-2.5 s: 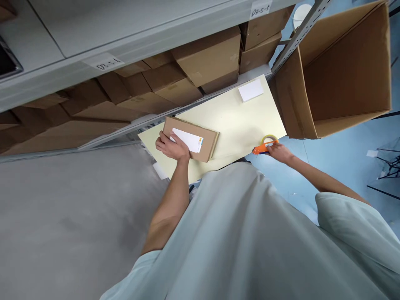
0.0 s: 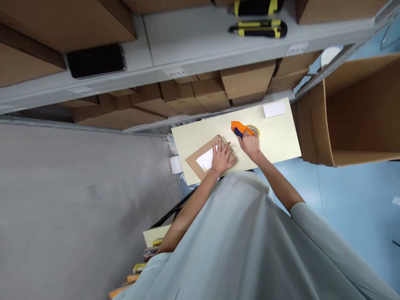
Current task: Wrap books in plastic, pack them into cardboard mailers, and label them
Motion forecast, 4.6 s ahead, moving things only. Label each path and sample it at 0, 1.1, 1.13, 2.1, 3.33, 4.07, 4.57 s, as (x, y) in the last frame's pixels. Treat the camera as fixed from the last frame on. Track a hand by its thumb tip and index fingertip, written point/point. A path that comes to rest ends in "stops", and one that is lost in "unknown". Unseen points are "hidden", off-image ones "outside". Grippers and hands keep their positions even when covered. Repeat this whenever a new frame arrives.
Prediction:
labeled cardboard mailer: (211, 157) (200, 162) (200, 162) (209, 157) stops
orange and blue tape dispenser: (244, 131) (191, 25) (190, 25) hidden hidden hidden hidden
left hand: (236, 160)/(234, 152) (201, 124)/(196, 107) (199, 131)/(192, 116) unknown
right hand: (239, 138)/(245, 135) (189, 36)/(192, 12) (194, 42)/(196, 18) (232, 147)/(232, 144) (236, 147)/(236, 147) (234, 150)/(237, 146) (237, 150)/(235, 151)

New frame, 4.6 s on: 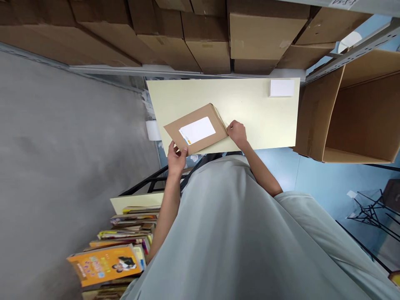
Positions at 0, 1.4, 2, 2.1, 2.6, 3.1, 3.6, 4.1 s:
labeled cardboard mailer: (196, 129) (194, 116) (200, 125) (200, 124) (206, 123) (284, 139) (339, 114) (383, 139)
left hand: (187, 147)/(176, 139) (182, 135)/(172, 127) (180, 122)/(183, 123) (176, 120)/(183, 120) (186, 125)/(188, 113) (248, 136)/(251, 123) (302, 123)/(297, 112) (349, 141)/(349, 124)
right hand: (230, 128)/(228, 129) (223, 124)/(229, 112) (222, 121)/(227, 122) (224, 120)/(229, 119) (231, 138)/(232, 133) (282, 170)/(289, 160) (336, 149)/(345, 139) (361, 165)/(358, 158)

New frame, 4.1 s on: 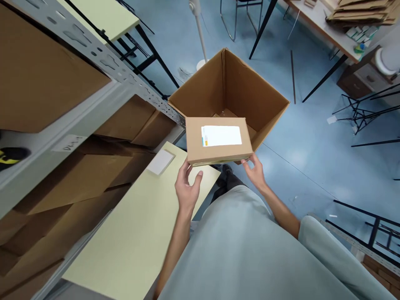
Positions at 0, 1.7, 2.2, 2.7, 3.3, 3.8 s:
labeled cardboard mailer: (219, 140) (225, 127) (224, 126) (217, 116) hidden hidden
right hand: (242, 160)/(244, 150) (230, 122)/(231, 122) (222, 129)/(221, 128) unknown

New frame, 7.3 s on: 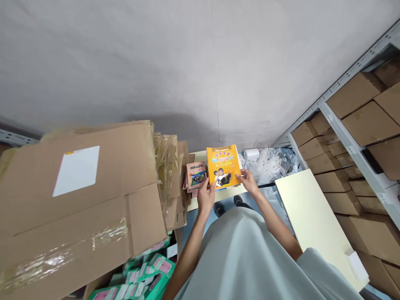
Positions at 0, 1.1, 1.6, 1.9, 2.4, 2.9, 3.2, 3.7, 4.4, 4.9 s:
orange book: (224, 167) (314, 215) (321, 220) (324, 210) (324, 212) (326, 207) (329, 198) (336, 213) (329, 202) (344, 207)
left hand: (213, 182)/(212, 177) (349, 223)/(334, 218) (368, 226)/(353, 223) (371, 214)/(355, 211) (353, 207)/(352, 202) (366, 201)/(352, 204) (367, 204)/(355, 204) (362, 206)/(356, 195) (372, 204)/(354, 202) (365, 215)/(371, 210)
right hand: (235, 174)/(238, 173) (386, 251)/(367, 240) (391, 256)/(372, 244) (374, 231)/(365, 227) (379, 215)/(363, 212) (392, 219)/(372, 213) (382, 213)/(383, 213) outside/(382, 219) (398, 226)/(388, 222) (394, 214)/(375, 210)

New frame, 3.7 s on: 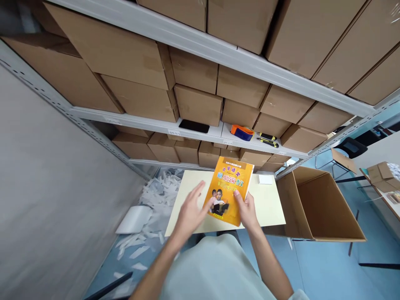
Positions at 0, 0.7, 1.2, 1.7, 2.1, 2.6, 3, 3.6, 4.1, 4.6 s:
orange book: (228, 190) (218, 189) (223, 181) (215, 192) (209, 185) (214, 191) (212, 194) (195, 195) (192, 184) (185, 185)
left hand: (214, 199)/(209, 184) (209, 202)/(209, 201) (219, 213)/(219, 195) (201, 203)/(207, 203) (205, 197)/(209, 197) (199, 199)/(197, 185) (203, 206)/(204, 199) (185, 208)/(187, 203) (180, 200)/(180, 198) (156, 228)/(157, 226)
right hand: (236, 190)/(231, 189) (236, 189)/(237, 180) (223, 193)/(220, 192) (227, 195)/(224, 193) (214, 200)/(221, 183) (224, 194)/(219, 193) (222, 194)/(220, 194) (200, 193)/(205, 199) (202, 188)/(204, 190) (174, 185)/(175, 179)

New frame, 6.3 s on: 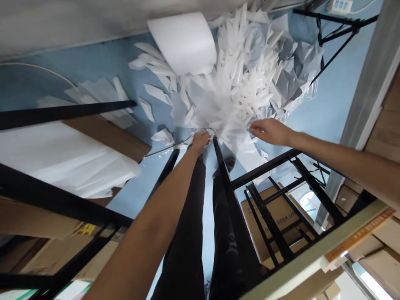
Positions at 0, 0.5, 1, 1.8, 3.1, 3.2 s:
left hand: (212, 136)/(211, 136) (211, 128)/(207, 127) (215, 124)/(211, 123) (216, 128)/(216, 128) unknown
right hand: (251, 131)/(248, 133) (235, 117)/(236, 113) (230, 124)/(232, 123) (227, 110)/(242, 112) unknown

